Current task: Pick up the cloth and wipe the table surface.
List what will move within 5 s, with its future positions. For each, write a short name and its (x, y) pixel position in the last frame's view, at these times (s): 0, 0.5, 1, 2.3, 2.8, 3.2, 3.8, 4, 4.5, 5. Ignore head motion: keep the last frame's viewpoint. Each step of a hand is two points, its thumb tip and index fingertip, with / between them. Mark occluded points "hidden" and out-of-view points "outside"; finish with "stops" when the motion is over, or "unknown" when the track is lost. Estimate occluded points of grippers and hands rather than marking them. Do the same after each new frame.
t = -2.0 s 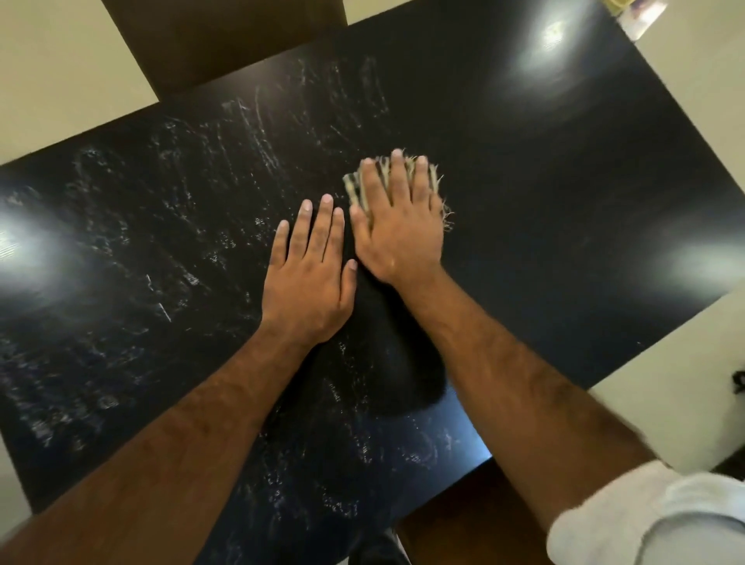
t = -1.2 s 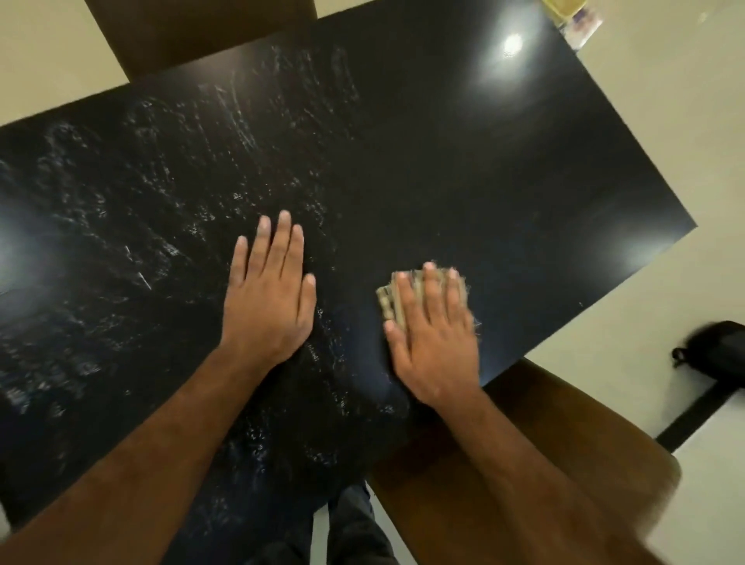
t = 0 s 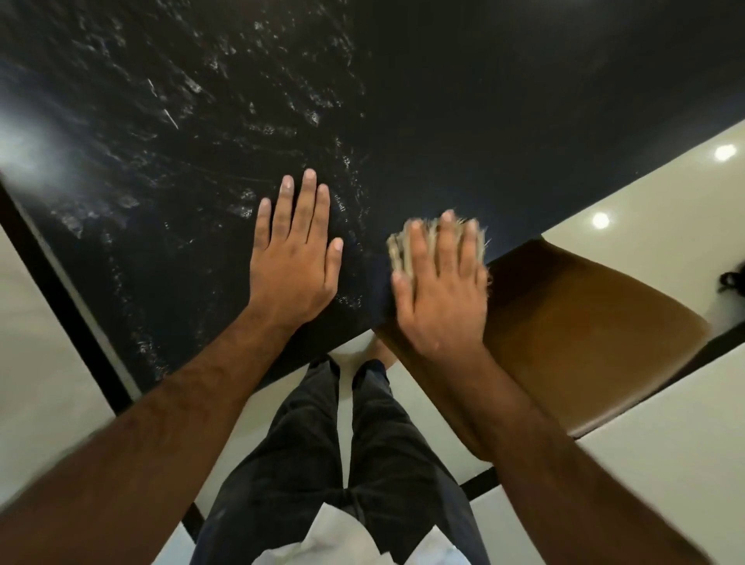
striped checked cloth: (438, 256) (379, 288) (338, 254) (356, 117) (338, 48) (268, 21) outside outside outside (266, 105)
left hand: (334, 236)/(314, 179) (291, 242)/(266, 186) (275, 241)/(264, 187) (386, 112)/(373, 52) (371, 45)/outside (295, 16)/outside outside outside outside (295, 105)/(279, 49)
right hand: (399, 270)/(426, 219) (343, 310)/(358, 253) (296, 276)/(313, 219) (419, 146)/(438, 104) (440, 56)/(453, 12) (447, 43)/outside (453, 43)/outside (460, 36)/outside (465, 34)/outside (482, 18)/outside

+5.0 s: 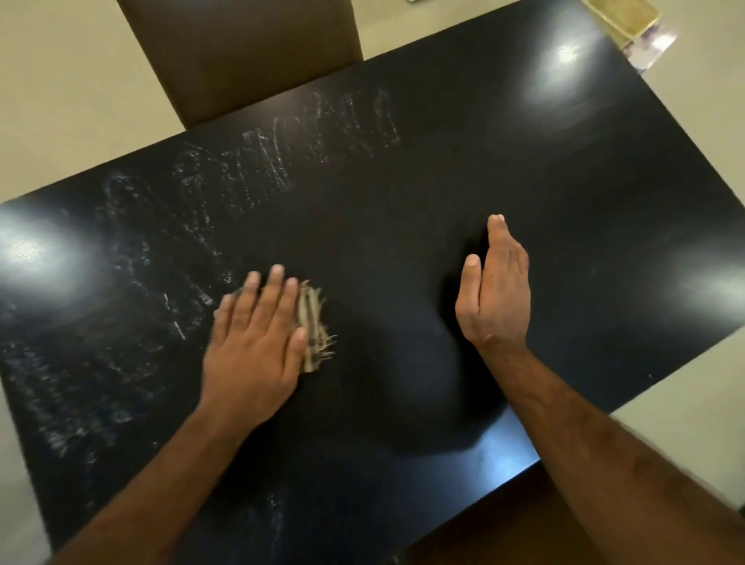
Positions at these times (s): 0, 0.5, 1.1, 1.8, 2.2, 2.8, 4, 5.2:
striped checked cloth: (270, 328) (272, 404) (230, 509) outside outside outside (141, 555) outside
left hand: (298, 327)/(287, 276) (303, 402)/(291, 345) (265, 508)/(254, 440) outside/(185, 531) outside/(266, 503) (112, 549)/(113, 480) (49, 546)/(52, 476) outside
right hand: (476, 252)/(501, 217) (392, 339)/(405, 301) (325, 425)/(340, 373) (326, 475)/(337, 421) (323, 485)/(334, 429) outside outside/(116, 517) (197, 481)/(199, 422)

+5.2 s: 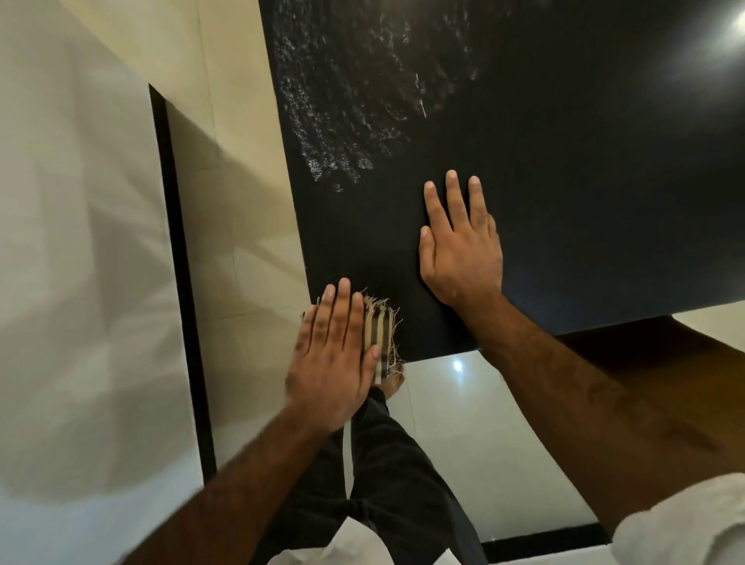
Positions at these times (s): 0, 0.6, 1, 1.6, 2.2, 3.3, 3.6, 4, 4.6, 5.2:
striped checked cloth: (349, 338) (363, 311) (352, 160) (369, 116) (399, 157) (512, 109) (411, 69) (514, 100) (515, 88) (458, 107)
left hand: (375, 348)/(350, 295) (386, 318)/(360, 267) (376, 158)/(349, 110) (388, 123)/(391, 69) (381, 78)/(389, 34) (389, 19)/outside stops
right hand: (427, 225)/(440, 180) (435, 226)/(447, 184) (436, 225)/(448, 184) (442, 219)/(456, 182) (381, 159)/(428, 125) (481, 95)/(532, 92) (376, 60)/(427, 36) (486, 80)/(536, 80) (487, 69)/(536, 71) (426, 95)/(476, 86)

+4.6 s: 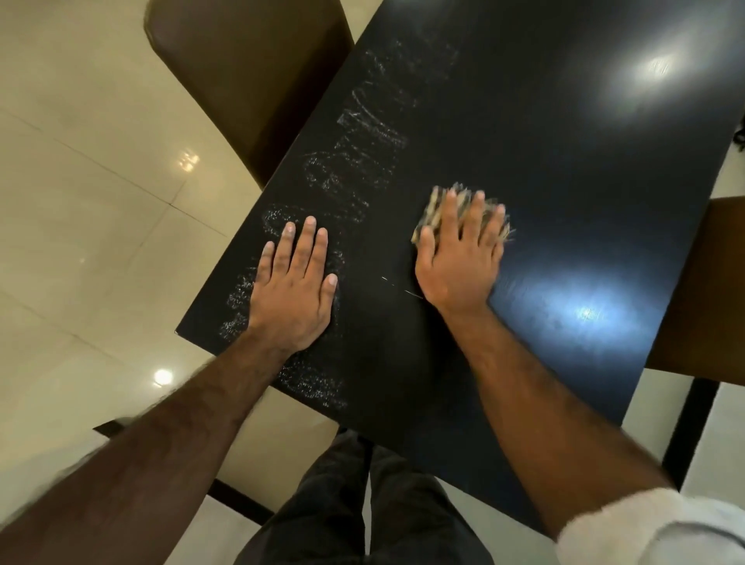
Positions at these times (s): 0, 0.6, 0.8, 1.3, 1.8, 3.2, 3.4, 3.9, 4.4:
striped checked cloth: (461, 224) (444, 277) (380, 294) (365, 352) (293, 314) (342, 269) (303, 295) (381, 241) (370, 244)
left hand: (330, 273)/(315, 225) (330, 276)/(315, 228) (320, 270)/(313, 227) (396, 365)/(372, 317) (326, 310)/(287, 275) (373, 282)/(355, 232) (333, 306)/(311, 259) (411, 254)/(396, 207) (295, 218)/(272, 178)
right hand: (429, 231)/(458, 197) (413, 292)/(436, 250) (349, 315)/(364, 266) (433, 315)/(439, 277) (428, 313)/(439, 274) (425, 311)/(436, 270) (426, 311)/(437, 269) (431, 307)/(454, 266) (344, 258)/(348, 207)

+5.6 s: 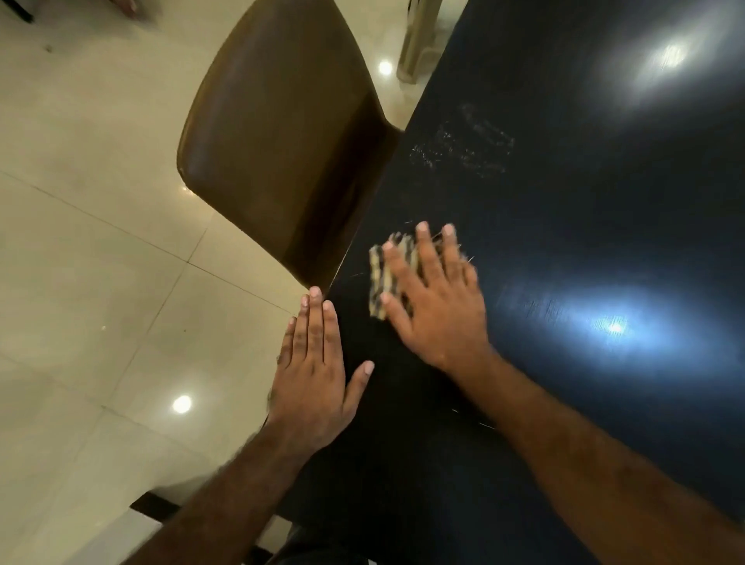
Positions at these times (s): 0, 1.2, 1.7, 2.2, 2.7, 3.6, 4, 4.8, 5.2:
striped checked cloth: (417, 277) (511, 201) (390, 301) (390, 291) outside outside outside outside outside
left hand: (366, 360)/(326, 305) (382, 269)/(358, 224) (339, 327)/(326, 272) (322, 353)/(314, 300) (352, 394)/(336, 339) outside outside outside outside
right hand: (388, 292)/(399, 238) (480, 204)/(506, 164) (359, 319)/(367, 264) (355, 308)/(370, 256) outside/(438, 522) outside outside outside outside

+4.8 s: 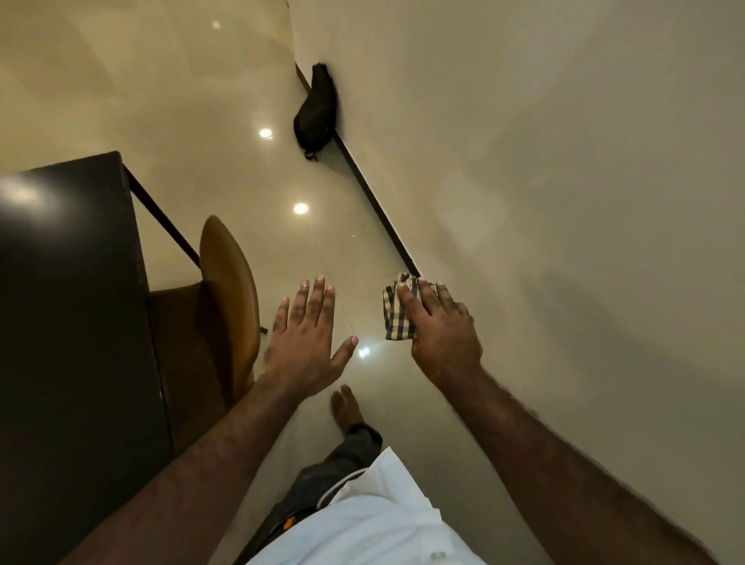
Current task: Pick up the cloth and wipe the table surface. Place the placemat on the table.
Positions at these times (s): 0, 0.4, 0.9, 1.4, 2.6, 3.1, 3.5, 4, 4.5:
striped checked cloth: (409, 309) (359, 167) (281, 76) (163, 21) outside outside outside outside outside
left hand: (354, 334)/(326, 284) (310, 203)/(280, 172) (259, 114)/(219, 96) (150, 60)/(102, 50) outside outside outside outside outside
right hand: (417, 329)/(406, 278) (374, 187)/(354, 148) (298, 90)/(274, 65) (184, 30)/(156, 12) outside outside outside outside outside

